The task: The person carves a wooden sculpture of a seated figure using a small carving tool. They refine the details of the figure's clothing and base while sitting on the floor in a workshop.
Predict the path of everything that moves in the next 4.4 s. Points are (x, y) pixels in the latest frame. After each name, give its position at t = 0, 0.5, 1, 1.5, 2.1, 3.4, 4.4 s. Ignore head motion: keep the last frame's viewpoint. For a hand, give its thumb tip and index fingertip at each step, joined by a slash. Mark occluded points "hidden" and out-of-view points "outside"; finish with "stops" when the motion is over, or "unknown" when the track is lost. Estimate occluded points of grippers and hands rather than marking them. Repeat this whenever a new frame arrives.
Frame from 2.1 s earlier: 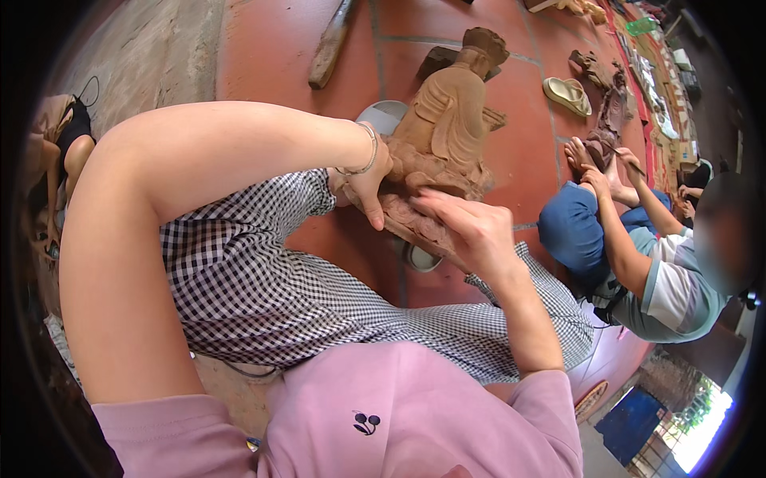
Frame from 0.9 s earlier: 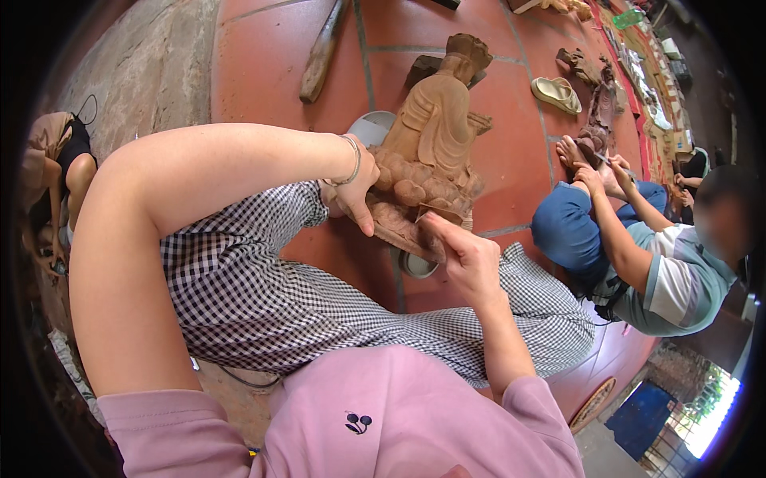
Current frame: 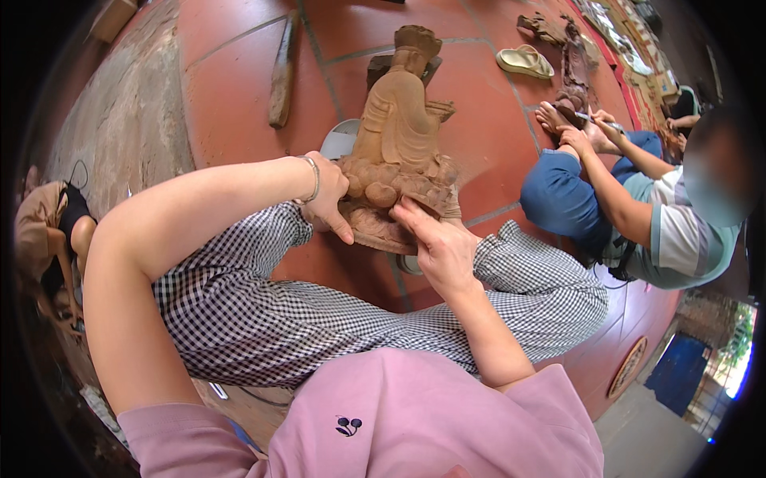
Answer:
folded brown sandpaper: (413, 203) (404, 207) (432, 194) (427, 185) (420, 196) (445, 212) (452, 216)
right hand: (420, 231)/(398, 208) (403, 239)/(392, 209) (426, 217)/(424, 192) (425, 199)/(424, 179) (424, 206)/(424, 192) (438, 225)/(447, 201) (447, 225)/(453, 208)

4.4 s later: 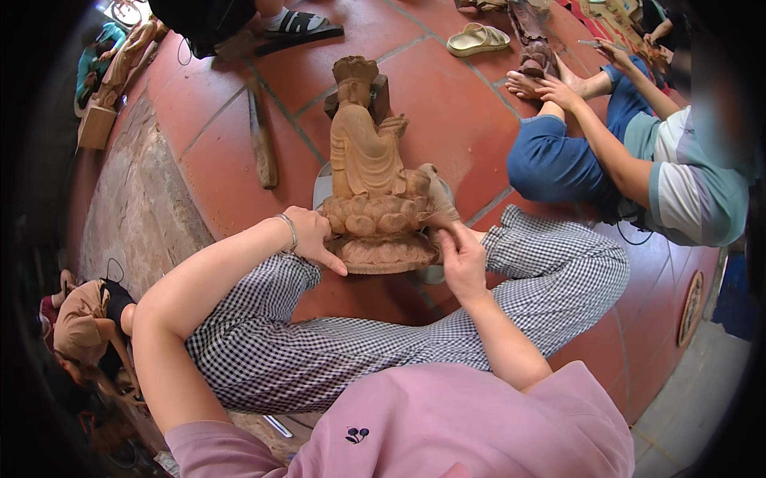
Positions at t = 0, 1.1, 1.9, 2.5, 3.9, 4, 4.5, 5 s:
folded brown sandpaper: (440, 221) (399, 210) (408, 213) (411, 210) (411, 216) (406, 212) (410, 213) (407, 203)
left hand: (344, 278)/(316, 245) (339, 281)/(310, 248) (358, 284)/(336, 245) stops
right hand: (438, 231)/(438, 213) (402, 229)/(400, 212) (410, 226)/(406, 202) (410, 222)/(408, 200) (410, 228)/(407, 208) (407, 222)/(404, 202) (410, 225)/(407, 204) (404, 214)/(402, 194)

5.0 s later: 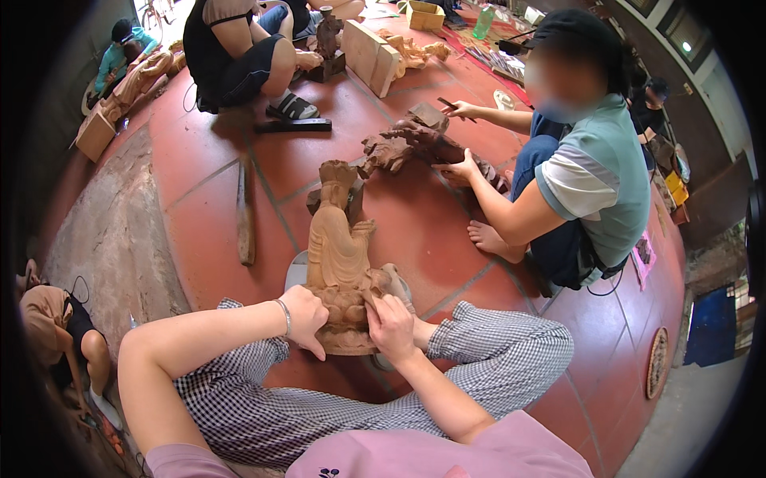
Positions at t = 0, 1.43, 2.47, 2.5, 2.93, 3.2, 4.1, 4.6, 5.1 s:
folded brown sandpaper: (371, 298) (372, 303) (375, 305) (375, 304) (374, 299) (376, 311) (387, 308) (382, 308) (383, 297)
right hand: (368, 307)/(367, 290) (372, 315)/(370, 297) (374, 318)/(371, 301) (374, 318)/(372, 302) (373, 312)/(371, 293) (377, 322)/(372, 301) (380, 315)/(384, 310) (375, 315)/(383, 323) (377, 306)/(384, 315)

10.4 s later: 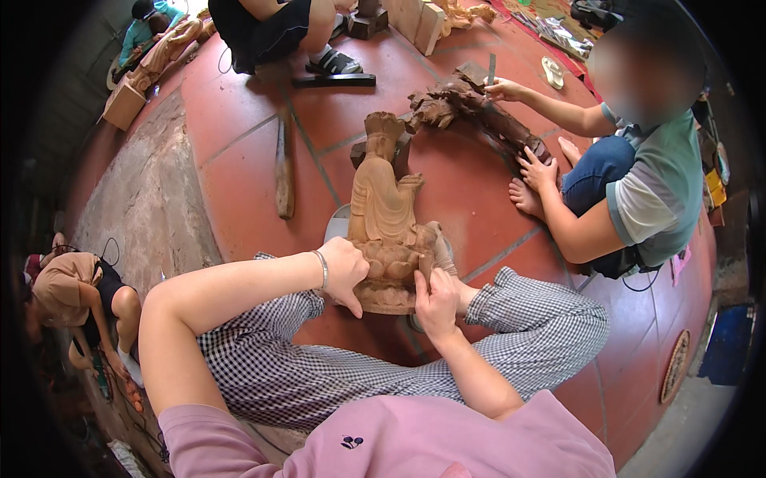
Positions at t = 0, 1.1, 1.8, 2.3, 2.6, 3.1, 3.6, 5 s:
folded brown sandpaper: (425, 265) (425, 261) (425, 265) (428, 253) (427, 257) (426, 264) (426, 266) (418, 238)
right hand: (416, 272)/(424, 280) (417, 267)/(424, 275) (417, 270)/(425, 278) (418, 263)/(426, 270) (418, 263)/(427, 271) (416, 269)/(426, 277) (419, 273)/(425, 262) (414, 250)/(419, 248)

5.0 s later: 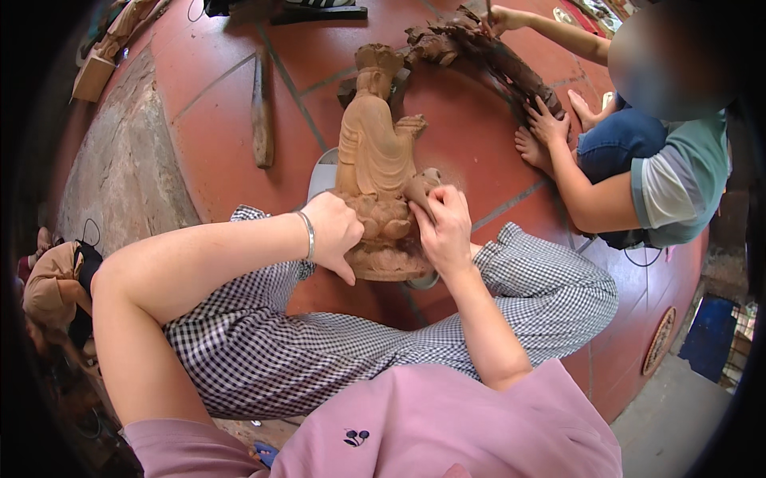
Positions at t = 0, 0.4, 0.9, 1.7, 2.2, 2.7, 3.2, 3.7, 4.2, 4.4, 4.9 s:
folded brown sandpaper: (418, 192) (418, 203) (430, 206) (391, 199) (383, 195) (376, 194) (373, 191) (367, 188) (380, 192) (369, 186) (377, 191)
left hand: (347, 284)/(326, 239) (352, 291)/(336, 250) (351, 290)/(341, 253) (350, 289)/(338, 255) (343, 292)/(337, 247) (340, 284)/(338, 241) (344, 286)/(341, 243) (348, 282)/(339, 239) (346, 287)/(335, 245) stops
right hand: (413, 206)/(418, 203) (414, 212)/(415, 205) (424, 219)/(427, 209) (409, 194)/(381, 183) (401, 201)/(386, 193) (382, 197)/(372, 186) (379, 198)/(369, 190) (381, 194)/(367, 184) (393, 201)/(385, 191) (388, 199)/(380, 187) (393, 204)/(389, 193)

